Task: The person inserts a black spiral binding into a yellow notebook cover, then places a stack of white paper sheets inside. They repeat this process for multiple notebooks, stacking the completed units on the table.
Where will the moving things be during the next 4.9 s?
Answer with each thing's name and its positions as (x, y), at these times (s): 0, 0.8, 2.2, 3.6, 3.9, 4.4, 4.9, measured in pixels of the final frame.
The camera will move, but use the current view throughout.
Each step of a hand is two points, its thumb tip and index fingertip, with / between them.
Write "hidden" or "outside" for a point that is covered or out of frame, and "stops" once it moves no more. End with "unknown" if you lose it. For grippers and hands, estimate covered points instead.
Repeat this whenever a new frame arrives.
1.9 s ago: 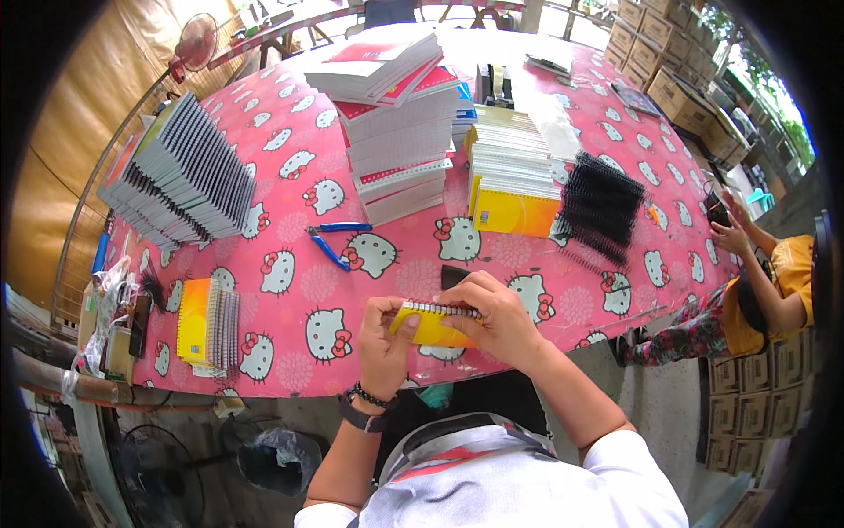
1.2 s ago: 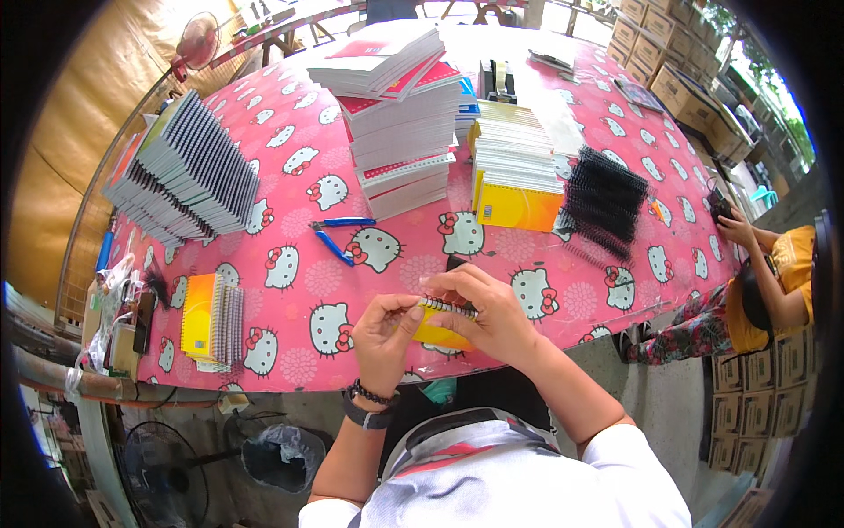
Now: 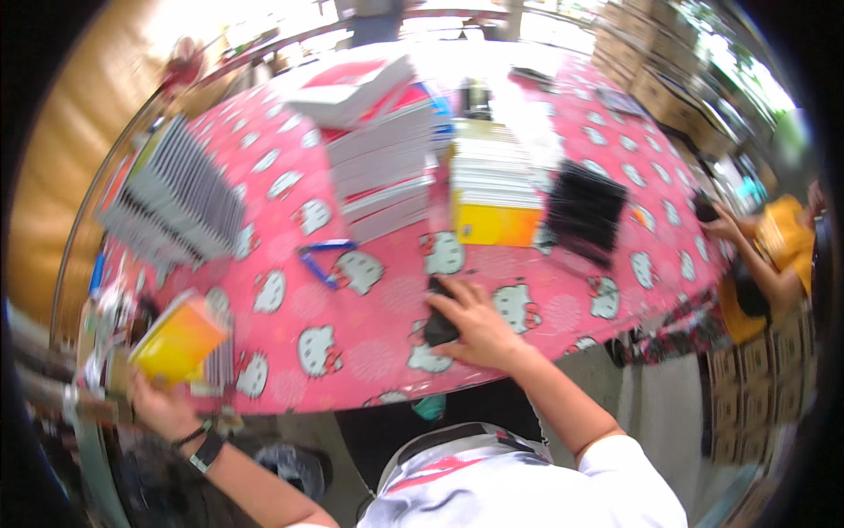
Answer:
yellow notebook: (498, 226) (498, 226) (416, 330) (416, 345) (413, 348) (414, 353) (411, 355)
black rubber pad: (440, 314) (442, 289) (443, 285) (443, 285) (443, 285) (443, 285) (444, 297)
black spiral coil: hidden hidden hidden (485, 327) (487, 336) (493, 361) (480, 369)
left hand: (154, 366)/(142, 357) (189, 293)/(171, 274) (398, 340)/(383, 319) (433, 348)/(435, 338) (435, 352)/(435, 340) (466, 368)/(458, 352) (458, 372)/(449, 358)
right hand: (440, 348)/(433, 293) (436, 324)/(444, 274) (453, 324)/(452, 309) (481, 337)/(471, 323) (475, 349)/(458, 327) (454, 315)/(445, 261) (448, 326)/(439, 282)

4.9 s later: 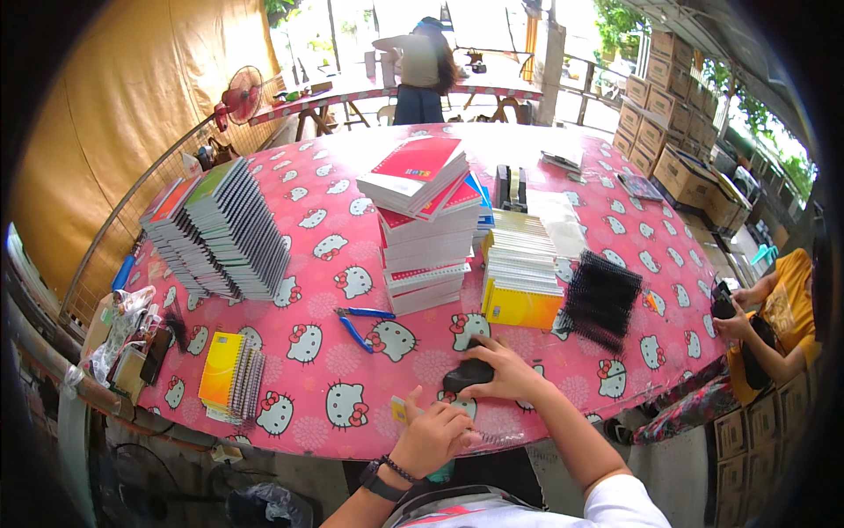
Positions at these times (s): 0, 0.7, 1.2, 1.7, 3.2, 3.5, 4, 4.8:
yellow notebook: (429, 420) (428, 422) (423, 424) (420, 422) (436, 413) (438, 413) (416, 423) (221, 363)
black rubber pad: (468, 371) (481, 432) (471, 426) (447, 420) (455, 380) stops
black spiral coil: (494, 437) (511, 448) (490, 439) (483, 440) (437, 407) (441, 407) (408, 408) hidden
left hand: (474, 438)/(467, 425) (447, 437)/(439, 430) (426, 432)/(407, 415) (426, 432)/(409, 414) (435, 417)/(422, 401) (432, 412)/(426, 402) (414, 406)/(398, 400) (218, 377)/(186, 369)
right hand: (468, 397)/(464, 356) (487, 435)/(470, 422) (473, 435)/(457, 416) (463, 425)/(450, 413) (430, 418)/(427, 381) (430, 416)/(433, 398) (418, 413)/(413, 392) (558, 291)/(559, 282)

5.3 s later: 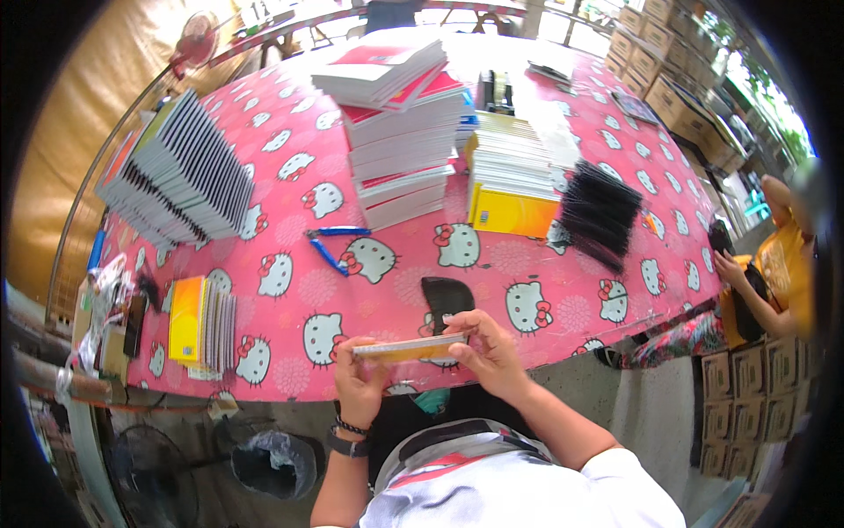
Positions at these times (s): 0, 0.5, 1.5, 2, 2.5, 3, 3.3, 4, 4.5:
black spiral coil: hidden hidden (583, 254) (586, 260) (592, 254) (465, 324) (484, 339) (473, 347) (478, 364)
left hand: (395, 367)/(373, 338) (409, 367)/(398, 345) (416, 361)/(432, 339) (430, 362)/(431, 346) (432, 357)/(437, 338) (430, 357)/(436, 335) (431, 354)/(439, 339) (450, 361)/(449, 344) (450, 366)/(443, 355)
right hand: (445, 349)/(448, 329) (447, 343)/(445, 328) (570, 259)/(575, 242) (583, 249)/(585, 231) (600, 255)/(592, 222) (460, 320)/(449, 287) (472, 350)/(464, 333) (466, 354)/(447, 320) (436, 339)/(449, 281)

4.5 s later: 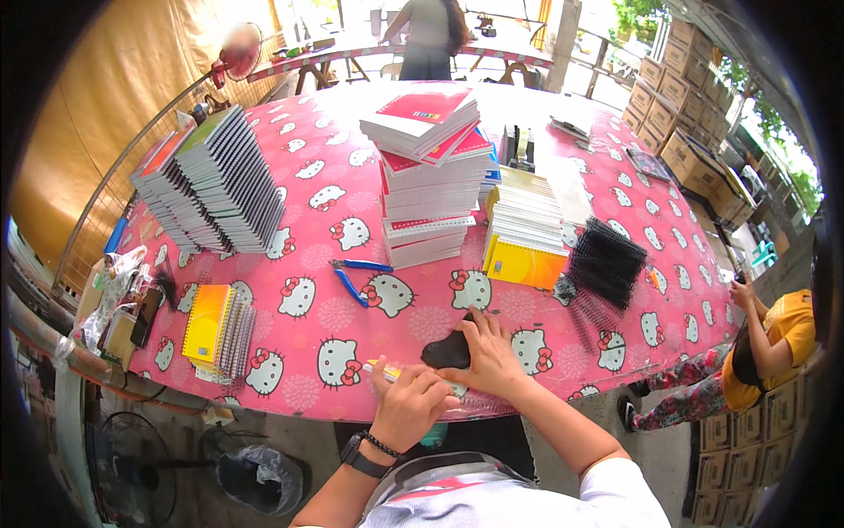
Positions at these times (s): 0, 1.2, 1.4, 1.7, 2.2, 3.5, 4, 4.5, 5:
yellow notebook: (411, 379) (411, 386) (413, 389) (408, 386) (408, 383) (438, 396) (445, 418) (449, 401) (448, 400)
black rubber pad: (450, 347) (468, 377) (455, 374) (453, 384) (424, 375) (475, 337) stops
black spiral coil: (481, 400) (476, 406) (474, 405) (480, 405) (469, 399) (439, 376) (442, 399) (439, 391) (441, 382)
left hand: (455, 400)/(449, 389) (417, 387)/(379, 346) (416, 393)/(392, 369) (418, 390)/(393, 377) (415, 390)/(393, 377) (423, 376)/(422, 362) (427, 396)/(431, 384) (418, 391)/(416, 378) (420, 384)/(419, 372)
right hand: (443, 375)/(460, 322) (477, 392)/(453, 375) (461, 388)/(445, 368) (465, 392)/(442, 377) (431, 397)/(417, 371) (434, 396)/(434, 356) (417, 439)/(425, 363) (421, 410)/(424, 355) (441, 388)/(438, 367)

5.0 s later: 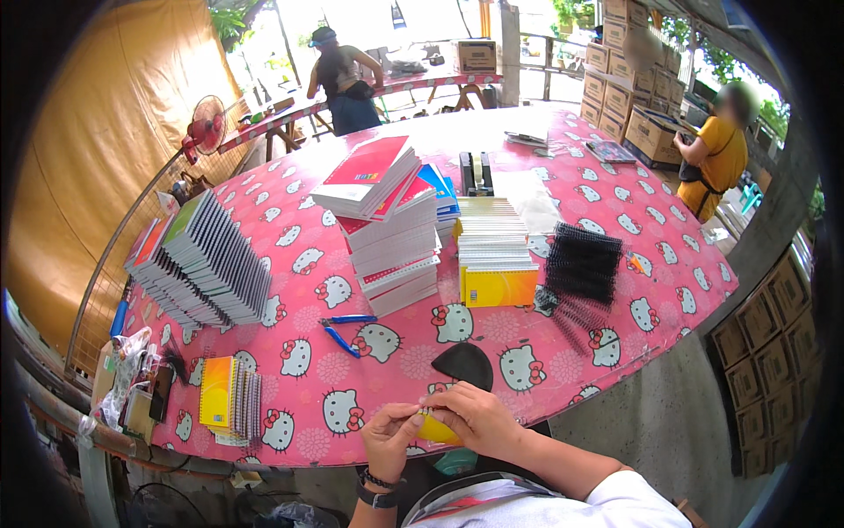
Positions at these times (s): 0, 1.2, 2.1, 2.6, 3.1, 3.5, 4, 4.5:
yellow notebook: (439, 428) (421, 422) (174, 415) (228, 382) stops
yellow notebook: (500, 288) (500, 288) (500, 288) (500, 288) (495, 286) (429, 392) (417, 420) (425, 424)
black spiral coil: (435, 412) (413, 407) (165, 392) hidden hidden hidden hidden hidden
left hand: (417, 417)/(414, 407) (359, 413)/(356, 397) (143, 428)/(143, 414) (247, 367)/(213, 331) (233, 380)/(189, 338) (399, 405)/(375, 373) (407, 420)/(393, 398) (436, 433)/(449, 418)
right hand: (434, 418)/(428, 400) (463, 406)/(462, 370) (516, 380)/(530, 377) (490, 388)/(514, 386) (513, 273)/(515, 263) (461, 392)/(465, 375) (440, 401)/(436, 389) (550, 322)/(557, 317)

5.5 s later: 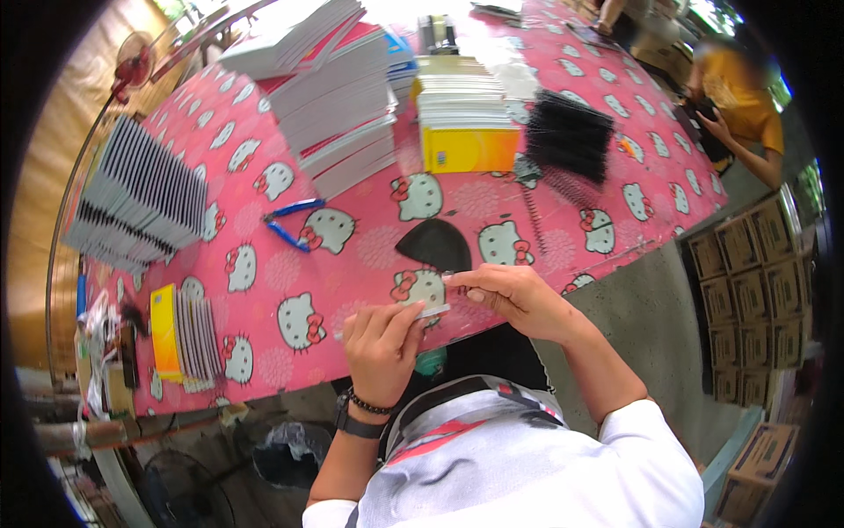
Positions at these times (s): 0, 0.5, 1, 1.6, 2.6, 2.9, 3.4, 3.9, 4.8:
black rubber pad: (437, 246) (437, 246) (437, 246) (437, 246) (427, 243) (423, 250) (426, 239) (439, 287) (406, 311)
black spiral coil: (472, 286) (474, 298) (469, 326) (478, 321) (488, 357) (491, 359) (488, 346) (499, 331) (465, 323)
left hand: (415, 324)/(417, 304) (420, 323)/(424, 306) (440, 340)/(434, 327) (447, 345)/(437, 326) (433, 347)/(427, 336) (437, 350)/(429, 335) (434, 350)/(423, 330) (411, 338)/(399, 325) (401, 327)/(380, 322)
right hand: (475, 296)/(450, 282) (467, 310)/(446, 294) (454, 330)/(426, 288) (471, 337)/(460, 313) (447, 296)/(417, 242) (440, 282)/(415, 230) (419, 275)/(421, 238) (441, 311)/(432, 283) (430, 321)/(399, 313)

